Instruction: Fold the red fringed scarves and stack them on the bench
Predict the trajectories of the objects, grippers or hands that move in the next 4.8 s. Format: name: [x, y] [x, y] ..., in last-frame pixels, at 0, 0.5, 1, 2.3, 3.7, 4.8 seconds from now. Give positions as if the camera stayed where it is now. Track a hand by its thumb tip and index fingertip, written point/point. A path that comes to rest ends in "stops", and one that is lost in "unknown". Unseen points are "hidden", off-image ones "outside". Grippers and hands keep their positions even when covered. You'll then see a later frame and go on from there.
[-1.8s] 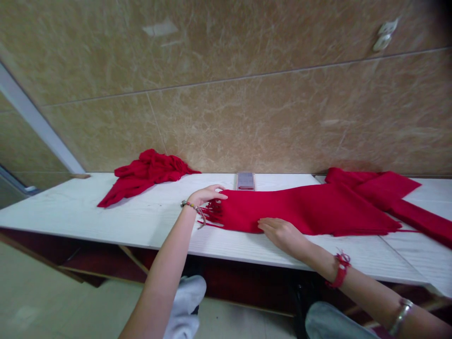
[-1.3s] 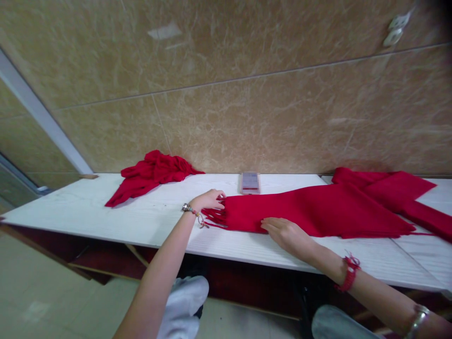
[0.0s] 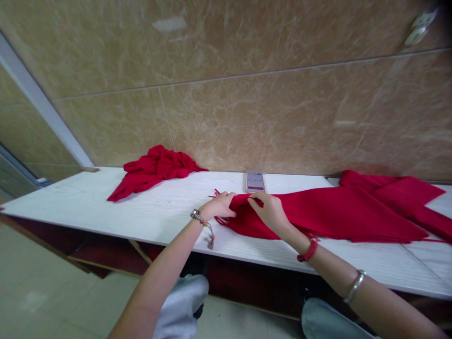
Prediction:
left hand: [236, 214]/[236, 201] [212, 188]/[215, 182] [235, 212]/[227, 187] [215, 192]/[216, 192] [225, 204]/[222, 185] [216, 206]/[223, 209]
right hand: [250, 199]/[246, 200] [251, 196]/[248, 198] [254, 195]/[249, 197] [257, 191]/[253, 192] [253, 196]/[248, 197] [249, 222]/[250, 228]

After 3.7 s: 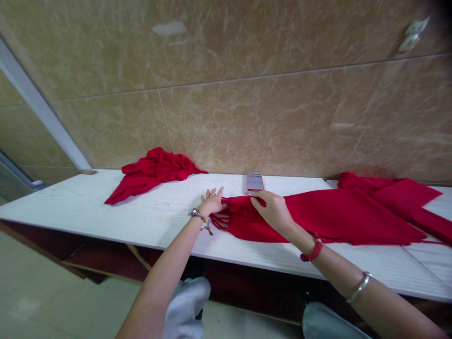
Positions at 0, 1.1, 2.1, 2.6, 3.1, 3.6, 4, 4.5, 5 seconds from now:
left hand: [225, 207]/[221, 187] [216, 209]/[223, 212] [224, 207]/[227, 206] [224, 212]/[228, 210] [210, 202]/[207, 198] [233, 225]/[232, 220] [238, 225]/[236, 227] [225, 234]/[225, 235] [236, 231]/[239, 232]
right hand: [252, 199]/[248, 200] [249, 226]/[250, 232] [251, 242]/[240, 235] [250, 241]/[240, 235] [251, 241]/[241, 235] [252, 239]/[242, 232] [253, 237]/[243, 233] [256, 239]/[245, 234] [259, 239]/[249, 233]

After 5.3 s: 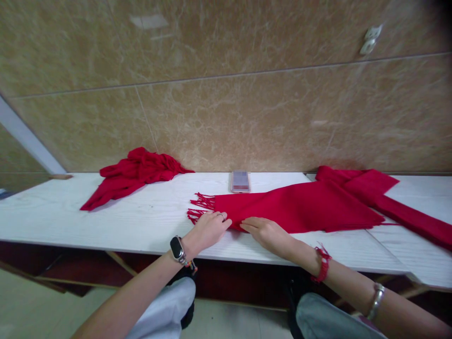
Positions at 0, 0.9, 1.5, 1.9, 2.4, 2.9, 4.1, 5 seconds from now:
left hand: [224, 227]/[226, 226] [252, 215]/[255, 206] [254, 216]/[247, 201] [253, 208]/[246, 195] [251, 209]/[239, 196] [260, 231]/[260, 224] [255, 224]/[261, 226] [254, 226]/[261, 229]
right hand: [250, 229]/[239, 226] [265, 215]/[261, 203] [263, 216]/[260, 201] [259, 205]/[260, 192] [262, 206]/[262, 195] [295, 227]/[284, 223] [302, 227]/[292, 225] [306, 222]/[300, 227]

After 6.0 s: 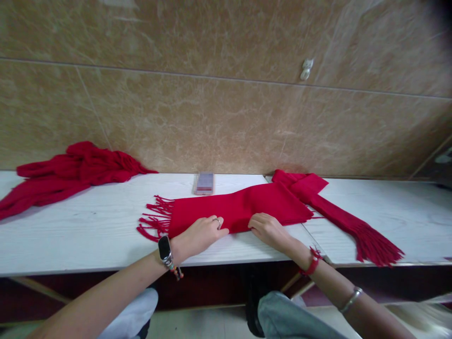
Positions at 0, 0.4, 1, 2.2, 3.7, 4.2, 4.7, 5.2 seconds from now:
left hand: [218, 233]/[223, 234] [214, 237]/[219, 233] [231, 225]/[235, 224] [206, 210]/[202, 200] [192, 232]/[205, 230] [197, 229]/[203, 230] [192, 240]/[209, 234] [185, 239]/[209, 232]
right hand: [251, 225]/[250, 231] [250, 227]/[249, 232] [250, 228]/[245, 229] [250, 228]/[243, 229] [226, 232]/[220, 232] [227, 227]/[227, 231] [226, 232]/[226, 235] [230, 233]/[224, 237]

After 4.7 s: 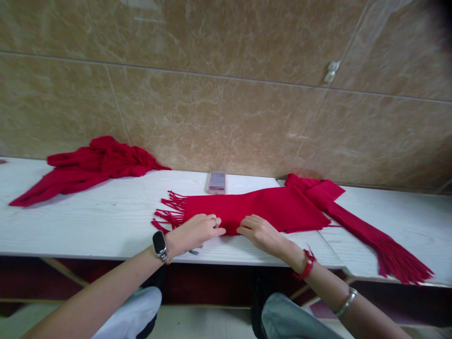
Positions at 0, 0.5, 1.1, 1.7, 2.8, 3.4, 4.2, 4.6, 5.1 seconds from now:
left hand: [205, 237]/[222, 233] [199, 236]/[223, 230] [209, 232]/[205, 225] unknown
right hand: [240, 232]/[239, 235] [244, 233]/[238, 237] [239, 237]/[236, 239] [240, 236]/[236, 239] [235, 224]/[229, 217] [232, 208]/[228, 199] [230, 206]/[229, 195] [230, 225]/[225, 209] [247, 226]/[238, 216]

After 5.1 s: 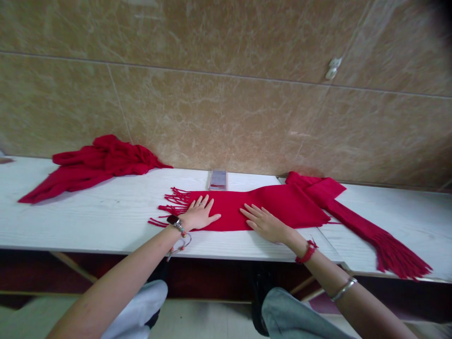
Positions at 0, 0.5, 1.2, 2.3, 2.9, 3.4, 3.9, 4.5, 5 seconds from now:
right hand: [247, 223]/[239, 213] [261, 209]/[258, 199] [254, 210]/[249, 201] [274, 198]/[269, 191] [255, 229]/[244, 224] [262, 225]/[253, 221] [263, 224]/[256, 222] [250, 221]/[250, 222] [258, 216]/[253, 214]

